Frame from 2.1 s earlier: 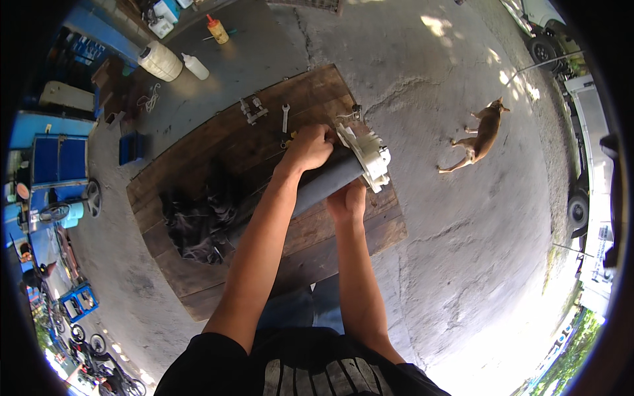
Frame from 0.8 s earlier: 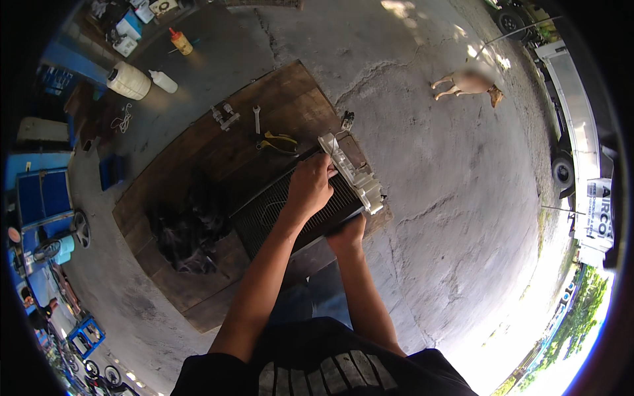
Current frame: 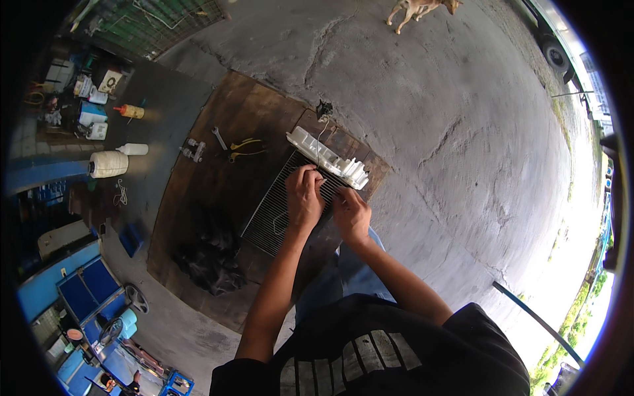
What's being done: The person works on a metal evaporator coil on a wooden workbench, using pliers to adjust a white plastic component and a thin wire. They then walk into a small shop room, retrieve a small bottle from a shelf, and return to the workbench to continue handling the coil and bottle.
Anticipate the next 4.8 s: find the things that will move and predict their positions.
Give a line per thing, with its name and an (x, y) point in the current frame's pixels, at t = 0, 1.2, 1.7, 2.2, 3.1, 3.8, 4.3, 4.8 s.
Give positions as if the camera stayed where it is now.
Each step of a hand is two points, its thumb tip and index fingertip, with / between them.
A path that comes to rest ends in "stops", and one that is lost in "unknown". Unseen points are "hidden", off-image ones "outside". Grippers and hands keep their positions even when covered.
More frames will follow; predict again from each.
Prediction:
thin bent wire with black switch: (278, 218) (278, 218) (277, 219) (277, 220) (319, 173) stops
right hand: (339, 195)/(340, 188) (333, 187)/(325, 176) (333, 186)/(326, 177) (330, 183)/(325, 177) (325, 185)/(325, 182) stops

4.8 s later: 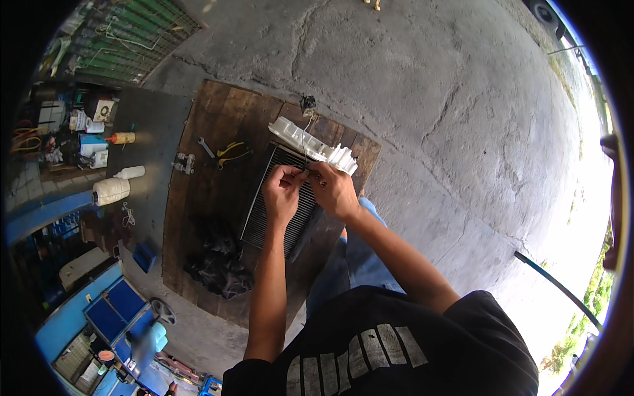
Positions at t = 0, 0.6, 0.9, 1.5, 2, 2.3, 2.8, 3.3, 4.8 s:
thin bent wire with black switch: (306, 163) (307, 163) (307, 162) (309, 163) (301, 185) (299, 192) (299, 192) (300, 194) (311, 192)
left hand: (304, 172)/(299, 173) (306, 171)/(303, 173) (304, 172)/(302, 168) (302, 170)/(310, 160) (299, 168)/(310, 157) (302, 163)/(306, 153) (300, 168)/(303, 148) (302, 168)/(305, 147) (324, 164)/(320, 147)
right hand: (312, 177)/(311, 172) (311, 177)/(311, 170) (313, 178)/(313, 172) (317, 179)/(312, 173) (317, 178)/(312, 173) (316, 178)/(311, 174) (321, 181)/(312, 175) (322, 181)/(307, 169) (315, 144)/(308, 147)

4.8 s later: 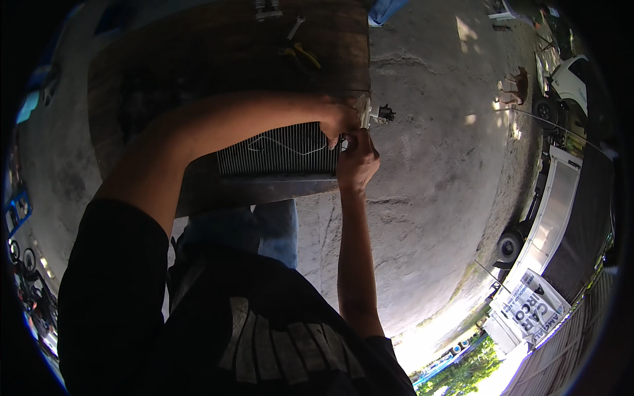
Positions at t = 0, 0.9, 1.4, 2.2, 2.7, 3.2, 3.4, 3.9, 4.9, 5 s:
thin bent wire with black switch: (300, 153) (302, 154) (302, 154) (302, 154) (300, 153) (300, 154) (300, 154) (301, 154) (268, 142) (268, 141)
left hand: (330, 151)/(341, 137) (330, 147)/(340, 134) (330, 147)/(338, 134) (324, 143)/(335, 135) (323, 145)/(336, 133) (323, 142)/(335, 135) (323, 143)/(335, 137) (324, 144)/(337, 133) (330, 162)/(334, 158) (328, 169)/(332, 164)
right hand: (354, 140)/(352, 136) (347, 153)/(344, 151) (351, 144)/(349, 143) (352, 136)/(352, 138) (332, 157)/(334, 158) (358, 136)/(356, 140) (357, 134)/(357, 139) (339, 156)/(340, 157) (321, 69)/(331, 65) (308, 67)/(318, 58)

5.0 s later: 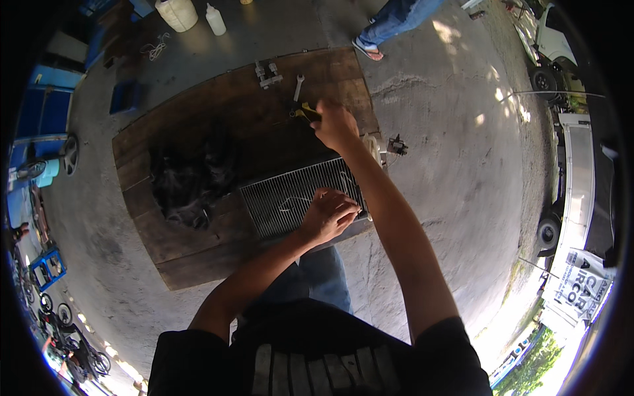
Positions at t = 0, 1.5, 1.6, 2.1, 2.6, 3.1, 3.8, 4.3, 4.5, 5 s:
black finned evaporator coil: (297, 199) (297, 199) (297, 199) (297, 199) (297, 199) (297, 199) (297, 199) (309, 196) stops
white plastic end cover: (373, 153) (373, 153) (373, 153) (373, 153) (373, 153) (373, 153) (373, 153) (373, 176) stops
yellow-handled pliers: (308, 113) (328, 217) (328, 217) (333, 215) (335, 218) (333, 209) (250, 157) stops
thin bent wire with black switch: (297, 198) (332, 189) (332, 189) (331, 188) (336, 186) (288, 197) (320, 195) stops
left hand: (355, 213)/(358, 209) (339, 186)/(343, 185) (339, 186)/(343, 185) (337, 185)/(341, 184) (343, 182)/(341, 182) (345, 184)/(343, 184) (256, 127)/(246, 117) (338, 150)/(321, 144) (337, 154)/(323, 146) (337, 157)/(322, 148)
right hand: (316, 123)/(323, 112) (339, 212)/(325, 216) (338, 212)/(325, 216) (344, 203)/(332, 212) (344, 202)/(333, 215) (346, 197)/(329, 203) (246, 178)/(259, 161) (359, 205)/(386, 187) (355, 208)/(380, 185) (356, 211)/(379, 191)

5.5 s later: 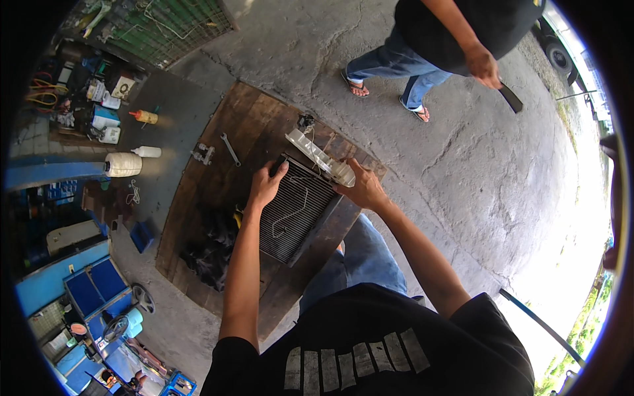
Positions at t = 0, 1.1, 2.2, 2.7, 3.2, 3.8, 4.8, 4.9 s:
thin bent wire with black switch: (303, 205) (303, 204) (308, 204) (308, 202) (314, 197) stops
left hand: (287, 163)/(281, 167) (305, 145)/(298, 142) (288, 167)/(276, 172) (292, 165)/(281, 171) (301, 160)/(287, 136) stops
right hand: (337, 189)/(347, 160) (337, 195)/(340, 161) (335, 177)/(335, 159) (339, 180)/(339, 162) (349, 169)/(347, 161) (354, 165)/(348, 157) (351, 173)/(350, 160) (351, 173)/(348, 159)

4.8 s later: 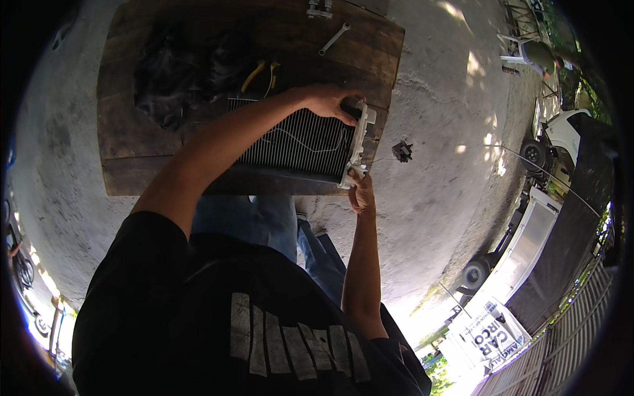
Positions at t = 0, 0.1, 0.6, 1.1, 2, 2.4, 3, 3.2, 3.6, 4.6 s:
right hand: (349, 170)/(352, 160) (349, 171)/(353, 158) (352, 169)/(354, 155) (352, 169)/(354, 157) (340, 164)/(360, 160) (335, 156)/(366, 167) stops

